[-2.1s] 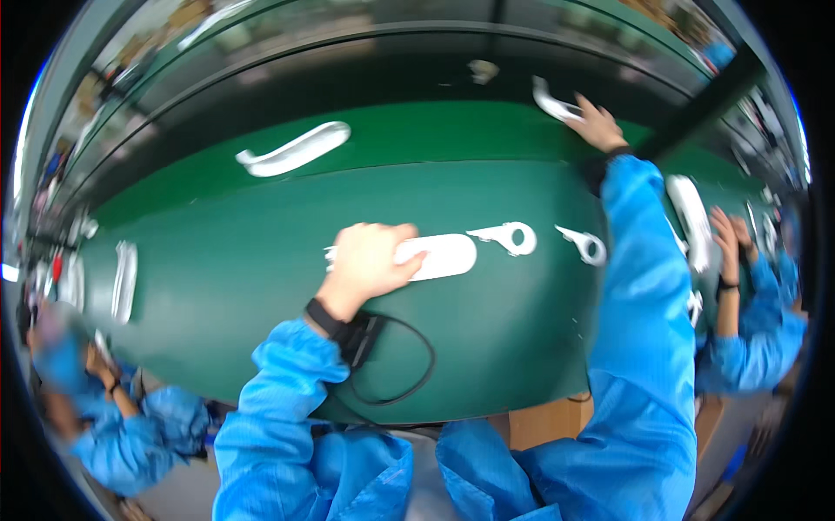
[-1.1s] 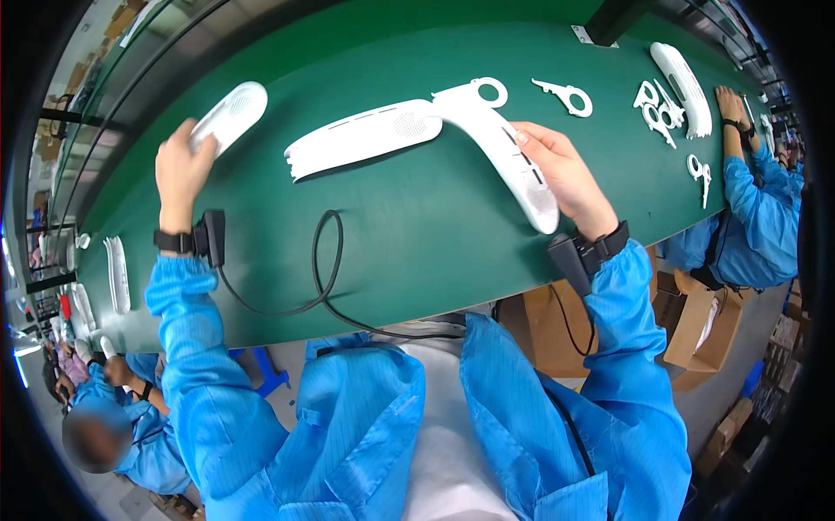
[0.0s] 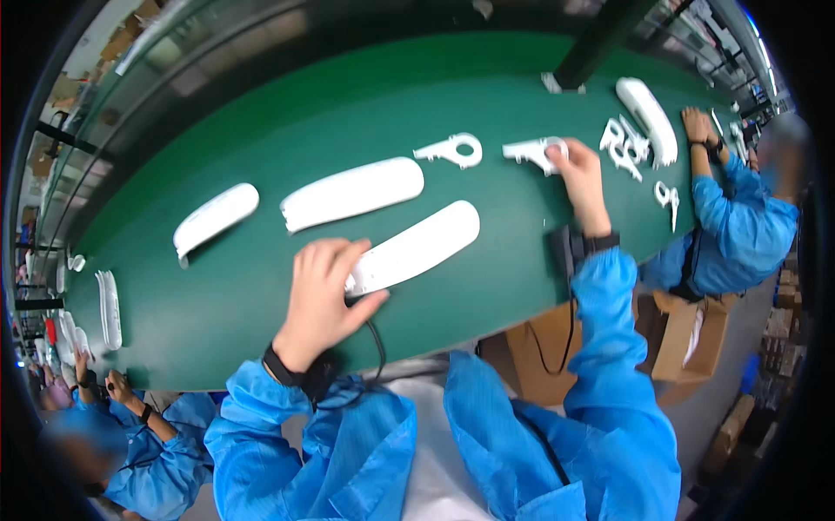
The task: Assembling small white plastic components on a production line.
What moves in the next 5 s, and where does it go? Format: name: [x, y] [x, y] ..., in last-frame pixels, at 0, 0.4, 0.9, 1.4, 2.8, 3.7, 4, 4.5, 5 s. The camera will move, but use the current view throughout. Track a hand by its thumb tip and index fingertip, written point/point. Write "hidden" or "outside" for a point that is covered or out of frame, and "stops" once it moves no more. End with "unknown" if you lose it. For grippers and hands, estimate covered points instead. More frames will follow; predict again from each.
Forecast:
long curved white plastic shell: [352, 193] [352, 193] [352, 193] [352, 193] [352, 193] [352, 193] [352, 193] [352, 193] [368, 200]
long curved white plastic shell: [415, 247] [344, 381] [344, 381] [344, 381] [399, 259] [400, 254] [395, 259] [401, 261] [495, 91]
white plastic ring with pointed tail: [539, 154] [470, 152] hidden hidden hidden hidden hidden hidden hidden
white plastic ring with pointed tail: [451, 150] [451, 150] [451, 150] [451, 150] [442, 241] [431, 242] [436, 247] [441, 242] hidden
left hand: [376, 295]/[364, 245] [460, 129]/[449, 112] unknown
right hand: [547, 150]/[545, 150] [459, 136]/[452, 121] [546, 201]/[542, 199] [538, 183]/[532, 180] [455, 260]/[452, 243] [450, 270]/[449, 245] [471, 275]/[445, 252] [469, 254]/[458, 246] [544, 135]/[547, 131]

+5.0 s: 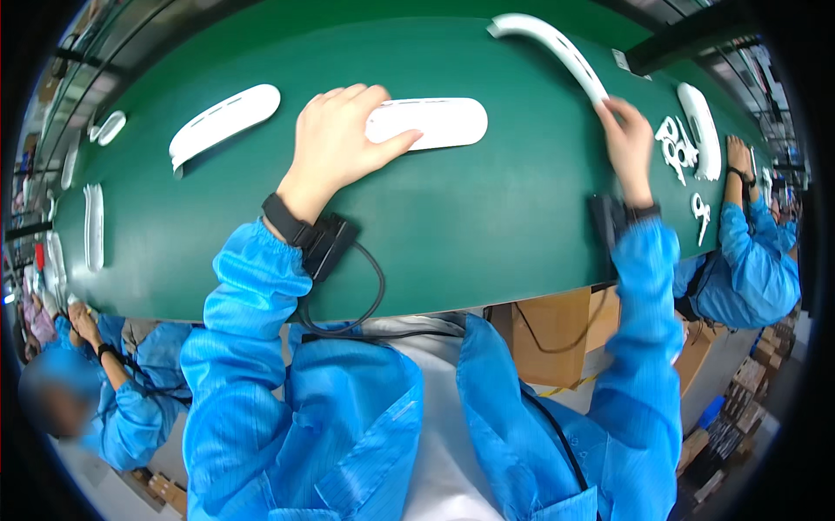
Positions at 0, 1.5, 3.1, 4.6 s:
long curved white plastic shell: [407, 122] [382, 129] [382, 129] [397, 141]
long curved white plastic shell: [557, 46] [629, 7] stops
white plastic ring with pointed tail: hidden hidden [632, 127] [446, 138]
left hand: [407, 137]/[381, 109] [459, 185]/[481, 138] unknown
right hand: [599, 104]/[602, 101] [593, 175]/[572, 161] [636, 137]/[638, 135] [459, 154]/[458, 141]

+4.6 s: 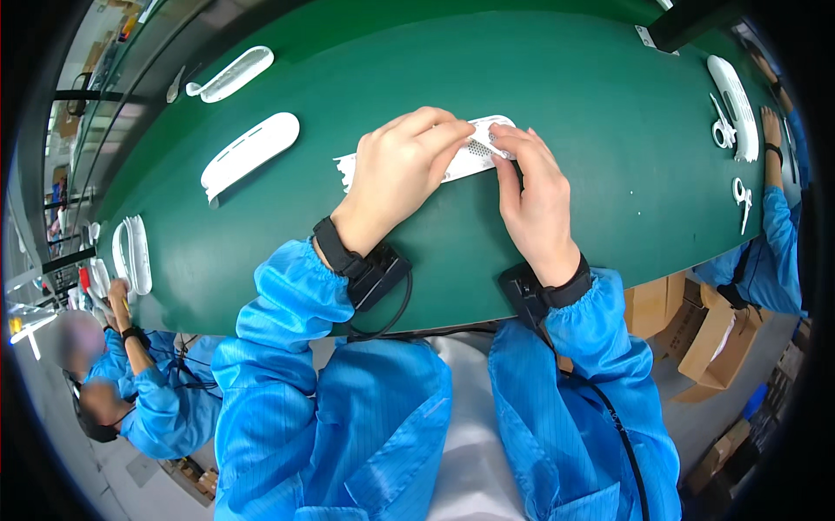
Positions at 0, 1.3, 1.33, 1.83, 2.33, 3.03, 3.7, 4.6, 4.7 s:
long curved white plastic shell: [433, 154] [406, 176] [405, 176] [487, 65] outside [644, 2] stops
long curved white plastic shell: [235, 74] [235, 74] [235, 74] [235, 74] [332, 21] [433, 162] [430, 169] [405, 164] [404, 165]
white plastic ring with pointed tail: hidden hidden hidden hidden hidden hidden [674, 120] [505, 201] [479, 187]
white plastic ring with pointed tail: hidden hidden hidden hidden hidden [722, 117] [636, 146] stops
white plastic ring with pointed tail: hidden hidden hidden hidden hidden [725, 131] [626, 179] stops
left hand: [462, 142]/[466, 134] [443, 177]/[457, 137] [443, 176]/[457, 133] [258, 75]/[262, 61] [325, 29]/[317, 15] [395, 151]/[387, 144] [397, 154]/[389, 145] [475, 214]/[485, 201] [451, 187]/[461, 177]
right hand: [501, 156]/[498, 143] [500, 188]/[488, 163] [500, 186]/[488, 163] [578, 106]/[575, 94] [562, 27]/[552, 4] [721, 141]/[727, 136] [684, 132]/[677, 133] [514, 227]/[506, 217] [499, 218]/[489, 202]

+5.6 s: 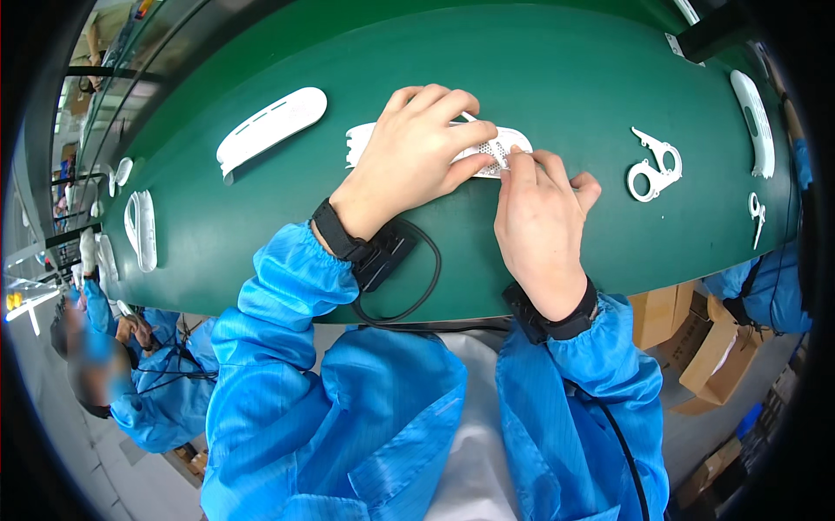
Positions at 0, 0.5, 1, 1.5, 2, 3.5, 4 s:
long curved white plastic shell: [271, 126] [271, 126] [271, 126] [271, 126] [390, 165] [430, 170] [420, 195]
long curved white plastic shell: [440, 147] [449, 146] outside outside hidden hidden hidden
white plastic ring with pointed tail: [660, 152] [660, 152] [660, 152] [706, 140] [580, 156] [476, 159] [458, 163]
left hand: [485, 162]/[488, 134] [477, 185]/[491, 141] outside [322, 26]/outside [422, 173]/[423, 113] [441, 185]/[460, 148] [421, 196]/[450, 159]
right hand: [518, 185]/[518, 158] [523, 204]/[515, 163] [697, 168]/[696, 150] [716, 152]/[720, 148] [605, 147]/[591, 131] [509, 201]/[490, 166] [496, 211]/[471, 172]

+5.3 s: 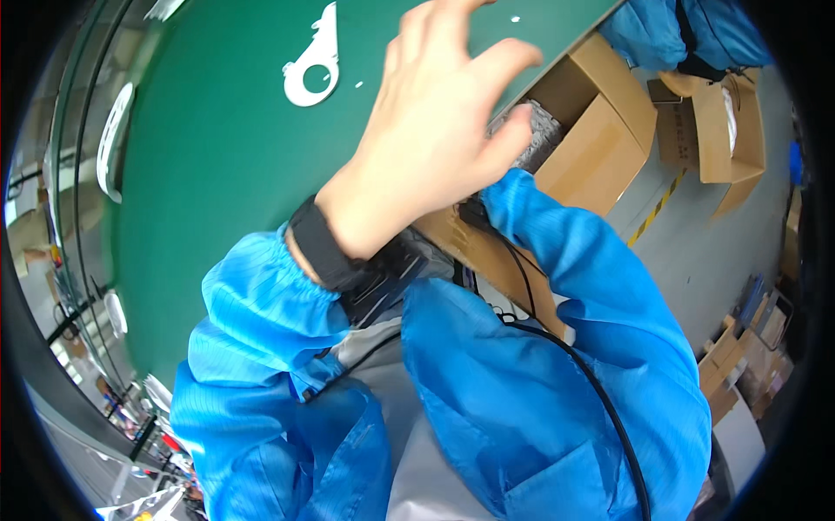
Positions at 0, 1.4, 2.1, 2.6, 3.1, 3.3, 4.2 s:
long curved white plastic shell: [116, 313] [116, 313] [116, 313] [116, 313] [123, 257] [127, 220] [223, 265]
bunch of white plastic rings: hidden [387, 135] [436, 142] [493, 154] [653, 75] outside outside
left hand: [532, 92]/[548, 31] [498, 86]/[497, 30] [504, 104]/[508, 18] [520, 85]/[542, 29] [124, 242]/[93, 236] [121, 235]/[102, 227] [190, 278]/[174, 272]
right hand: [432, 185]/[438, 182] [380, 132]/[386, 137] [378, 150]/[383, 149] [480, 157]/[479, 146] [656, 117]/[654, 71] outside outside

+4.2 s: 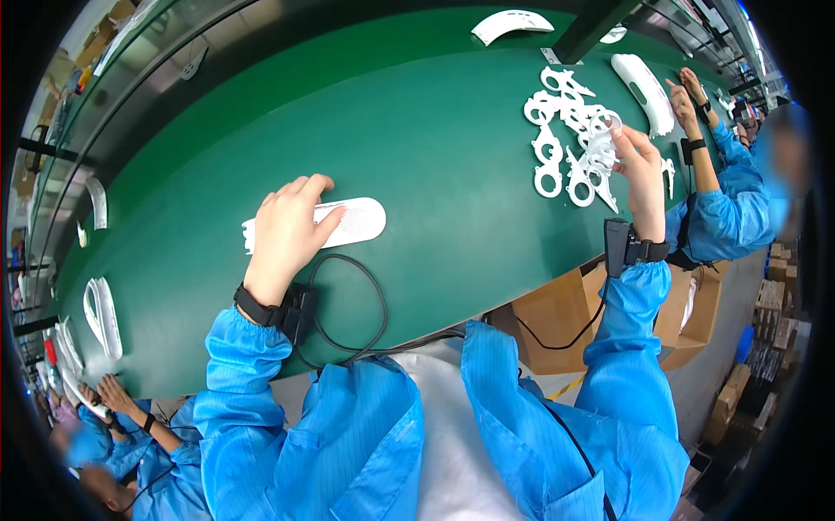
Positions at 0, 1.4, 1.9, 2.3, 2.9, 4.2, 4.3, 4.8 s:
long curved white plastic shell: [317, 225] [281, 265] [284, 248] [295, 246] [298, 251] [309, 38] stops
long curved white plastic shell: [98, 202] [98, 202] [98, 202] [98, 202] [98, 202] [219, 221] [235, 224] [250, 211]
bunch of white plastic rings: [581, 141] [556, 147] stops
white plastic ring with pointed tail: hidden [374, 223] [351, 220] [352, 224] [361, 221] hidden hidden hidden
left hand: [339, 209]/[323, 191] [306, 222]/[294, 204] [328, 229]/[334, 215] [338, 252]/[340, 220] [337, 259]/[346, 221] [183, 264]/[195, 255] [187, 264]/[193, 255] [237, 231]/[230, 219]
right hand: [615, 129]/[607, 126] [403, 244]/[396, 232] [370, 243]/[365, 224] [379, 254]/[371, 226] [393, 266]/[367, 235] [470, 86]/[461, 81] [544, 113]/[534, 107] [524, 161]/[530, 155]

